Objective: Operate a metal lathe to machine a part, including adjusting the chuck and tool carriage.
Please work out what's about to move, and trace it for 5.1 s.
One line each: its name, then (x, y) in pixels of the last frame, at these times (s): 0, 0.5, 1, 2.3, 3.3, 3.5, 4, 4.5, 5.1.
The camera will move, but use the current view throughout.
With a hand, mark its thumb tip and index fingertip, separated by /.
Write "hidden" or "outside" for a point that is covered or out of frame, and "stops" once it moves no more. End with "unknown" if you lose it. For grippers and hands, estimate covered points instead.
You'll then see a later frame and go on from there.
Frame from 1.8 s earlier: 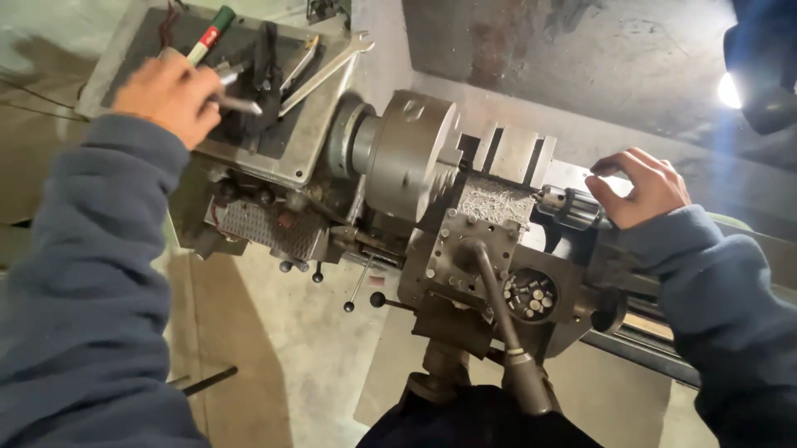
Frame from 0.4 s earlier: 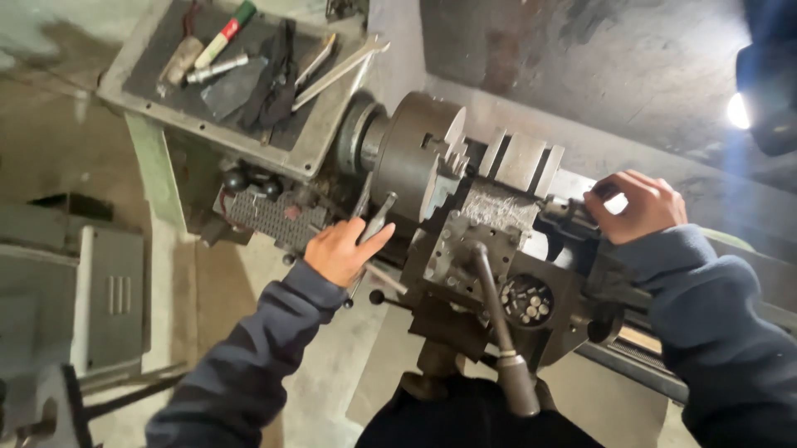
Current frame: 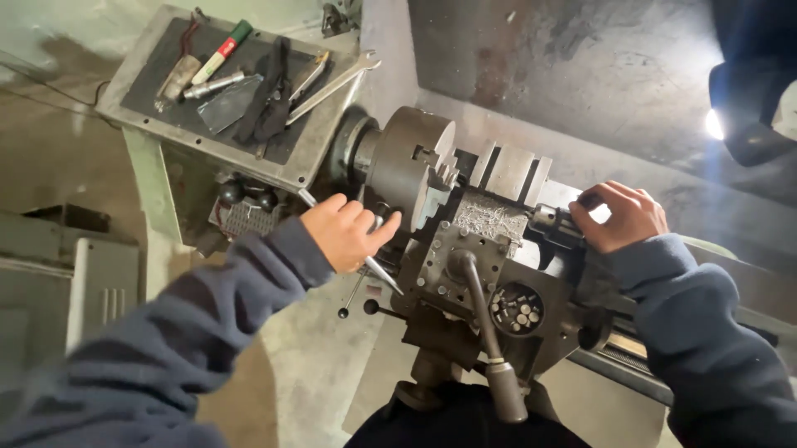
T-handle chuck key: (359, 246) (397, 65) (384, 123) (396, 141) (395, 147) stops
large round lathe chuck: (412, 165) (383, 176) (421, 173) stops
small metal rod workpiece: (451, 178) (476, 105) (502, 32) hidden hidden hidden hidden hidden hidden
small metal rod workpiece: hidden hidden hidden hidden hidden hidden hidden (492, 209) (467, 180)
left hand: (366, 237)/(379, 221) (407, 71)/(396, 62) (407, 127)/(367, 118) (420, 144)/(390, 134) (495, 386)/(501, 380) (499, 381)/(506, 386) (489, 364)/(498, 361) (444, 420)/(456, 404) (369, 303)/(379, 284)
right hand: (574, 206)/(582, 203) (385, 119)/(428, 49) (454, 120)/(477, 74) (524, 324)/(517, 303) (509, 401)/(515, 378) (510, 413)/(517, 383) (558, 386)/(561, 367) (499, 213)/(504, 203) (472, 180)/(472, 175)

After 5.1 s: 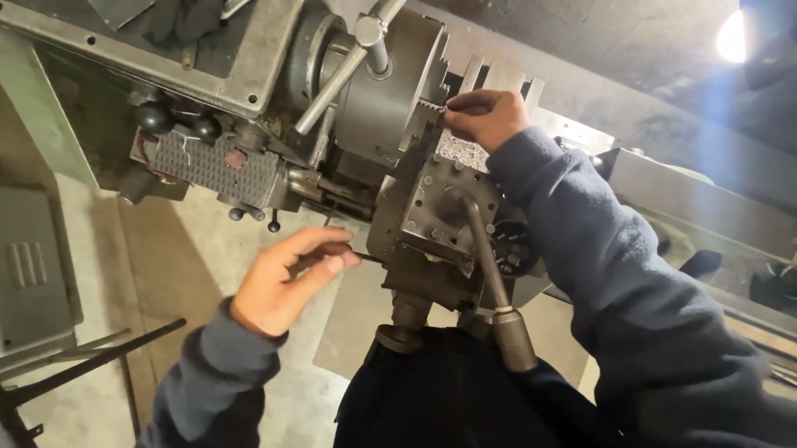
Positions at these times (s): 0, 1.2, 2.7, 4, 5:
T-handle chuck key: (370, 31) (372, 42) (349, 1) (138, 1) (155, 51)
large round lathe chuck: (392, 90) (392, 90) (393, 37) (356, 96) (408, 88)
left hand: (338, 265)/(349, 241) (411, 4)/outside (396, 23)/outside (165, 12)/(166, 1) (338, 269)/(338, 264)
right hand: (448, 111)/(448, 105) (453, 134)/(447, 120) (389, 50)/outside (312, 107)/(322, 6) (460, 90)/(464, 56)

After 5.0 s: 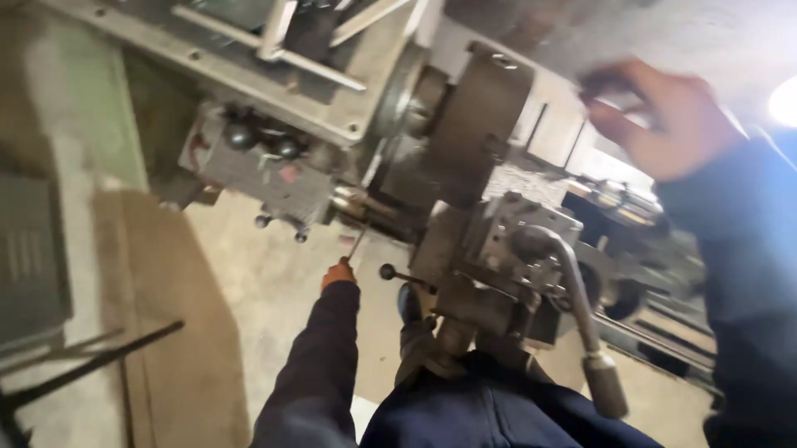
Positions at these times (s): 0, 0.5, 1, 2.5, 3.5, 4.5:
steel tailstock locking lever: hidden hidden hidden (730, 199) (698, 178) (685, 176)
thin ball-tipped spindle lever: (345, 260) (367, 231) stops
left hand: (346, 266)/(345, 260) (349, 290)/(339, 280) (422, 421)/(419, 417) (708, 290)/(668, 264) (716, 296)/(674, 271) (722, 301)/(670, 272)
right hand: (594, 116)/(594, 82) outside unknown

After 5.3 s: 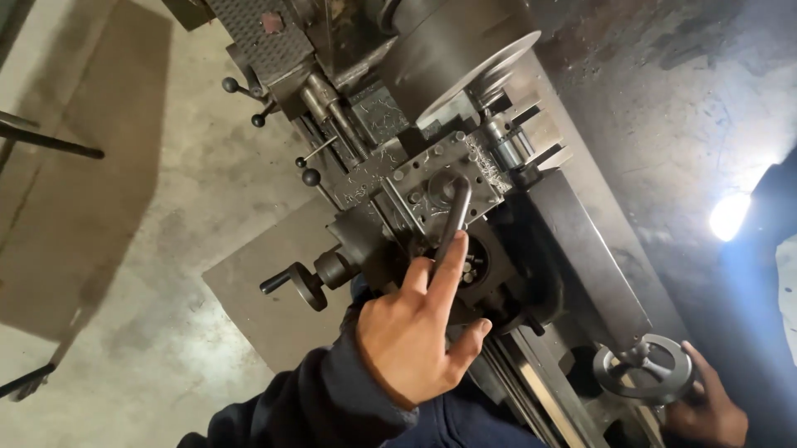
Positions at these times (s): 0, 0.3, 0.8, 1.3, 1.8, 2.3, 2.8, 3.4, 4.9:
spoked tailstock handwheel: (644, 368) (637, 368) (631, 370) (637, 371) (640, 373) (642, 372) (645, 374) (640, 371) (621, 336)
left hand: (480, 325)/(453, 232) (449, 311)/(453, 250) (452, 311)/(457, 261) (457, 315)/(459, 266) (458, 316)/(459, 270) (458, 318)/(458, 271) (456, 320)/(458, 273) (461, 314)/(465, 269) (611, 191)/(567, 169)
right hand: (668, 401)/(682, 356) (715, 355)/(737, 318) (629, 385)/(669, 348) (640, 406)/(659, 360) (679, 408)/(665, 363) (685, 389)/(650, 364) (706, 383)/(683, 369) (648, 389)/(634, 360) (620, 270)/(620, 288)

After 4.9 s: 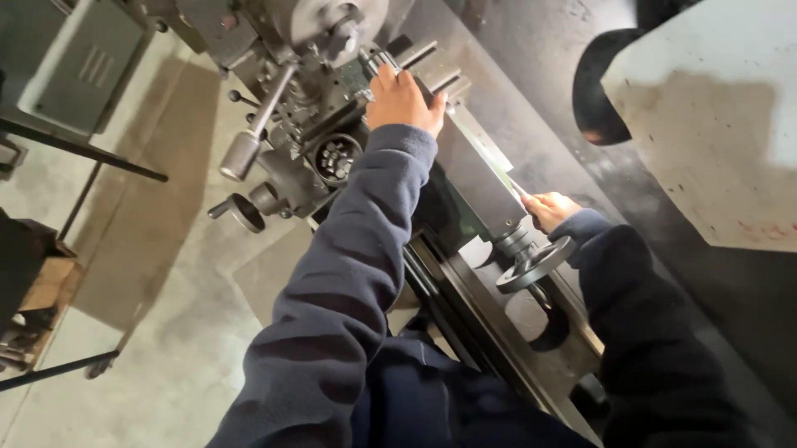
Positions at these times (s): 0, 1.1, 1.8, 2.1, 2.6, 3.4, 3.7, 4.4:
tailstock with drill chuck: (471, 168) (501, 259) stops
thin ball-tipped spindle lever: (250, 117) (250, 117) (291, 128) (222, 115) stops
left hand: (447, 94)/(408, 81) (201, 119)/(217, 118) (293, 135)/(287, 127) (207, 59)/(221, 57) outside outside outside outside
right hand: (525, 198)/(533, 219) (604, 295)/(602, 281) unknown

